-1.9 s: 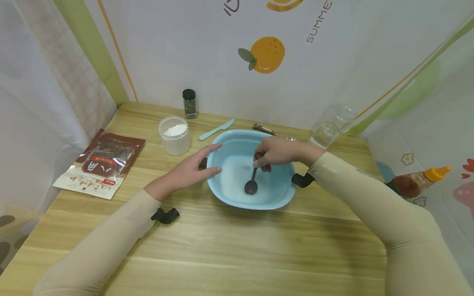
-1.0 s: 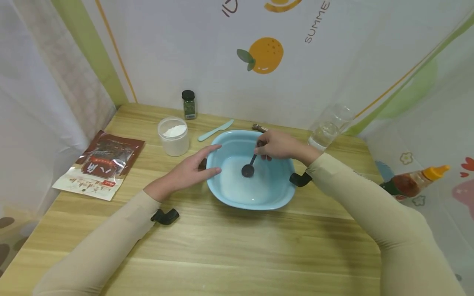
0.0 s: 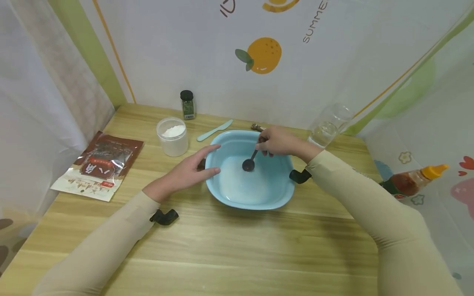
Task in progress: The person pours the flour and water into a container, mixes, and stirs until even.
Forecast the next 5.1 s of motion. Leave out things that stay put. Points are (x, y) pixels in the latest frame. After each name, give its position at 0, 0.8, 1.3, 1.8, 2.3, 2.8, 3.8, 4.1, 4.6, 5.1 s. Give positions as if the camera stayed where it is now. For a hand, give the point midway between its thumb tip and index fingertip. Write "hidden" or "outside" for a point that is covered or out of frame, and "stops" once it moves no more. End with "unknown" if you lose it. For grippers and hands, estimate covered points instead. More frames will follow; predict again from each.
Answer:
dark brown spoon: (253, 157) (243, 175) (241, 175) (245, 159) (250, 170) (242, 174) (248, 178) (230, 170) (260, 163) (257, 178)
right hand: (257, 151) (248, 164) (246, 164) (249, 151) (252, 161) (246, 164) (248, 169) (236, 162) (263, 155) (258, 167)

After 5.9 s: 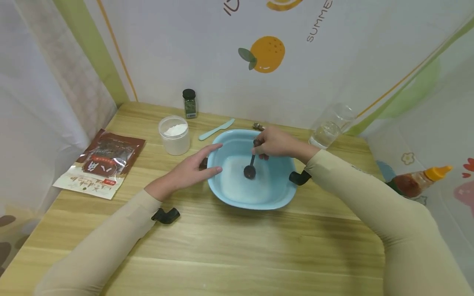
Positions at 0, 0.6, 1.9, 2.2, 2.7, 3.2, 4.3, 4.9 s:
dark brown spoon: (252, 163) (246, 172) (236, 176) (244, 169) (240, 154) (234, 167) (246, 158) (268, 160)
right hand: (254, 156) (249, 161) (239, 166) (245, 162) (244, 150) (238, 160) (250, 151) (271, 156)

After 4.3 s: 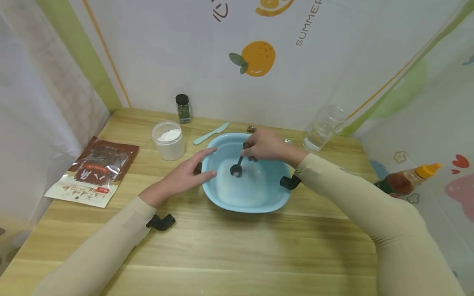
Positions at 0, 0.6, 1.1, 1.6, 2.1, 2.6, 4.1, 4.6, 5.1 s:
dark brown spoon: (240, 161) (262, 162) (237, 173) (242, 173) (241, 177) (235, 182) (243, 172) (241, 168) (236, 159)
right hand: (244, 154) (264, 158) (242, 166) (247, 163) (245, 168) (238, 174) (246, 167) (242, 163) (240, 154)

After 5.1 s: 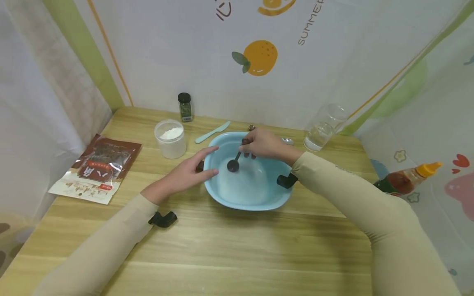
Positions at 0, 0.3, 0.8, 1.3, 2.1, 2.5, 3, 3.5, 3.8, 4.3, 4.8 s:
dark brown spoon: (238, 157) (248, 150) (249, 175) (244, 164) (264, 167) (249, 166) (237, 161) (244, 159) (249, 173) (244, 172) (248, 172)
right hand: (241, 152) (252, 146) (252, 166) (249, 159) (265, 161) (253, 160) (241, 157) (248, 156) (251, 164) stops

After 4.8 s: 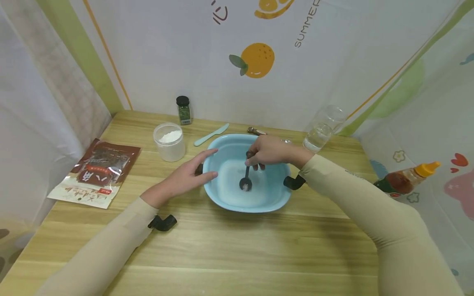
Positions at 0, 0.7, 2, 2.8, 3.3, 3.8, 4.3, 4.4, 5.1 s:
dark brown spoon: (247, 173) (244, 163) (256, 164) (252, 154) (249, 177) (258, 157) (269, 153) (273, 151) (313, 148)
right hand: (248, 165) (245, 158) (259, 159) (257, 152) (251, 170) (262, 155) (275, 151) (279, 150) (323, 149)

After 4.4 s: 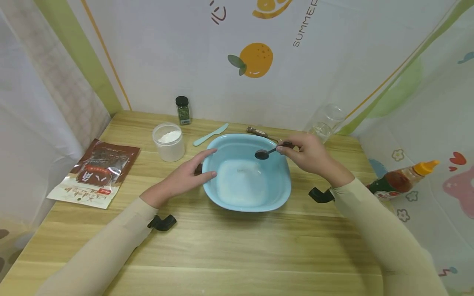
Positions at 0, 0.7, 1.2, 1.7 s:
dark brown spoon: (272, 150) (312, 147) (312, 158) (306, 172)
right hand: (278, 150) (322, 148) (318, 161) (311, 177)

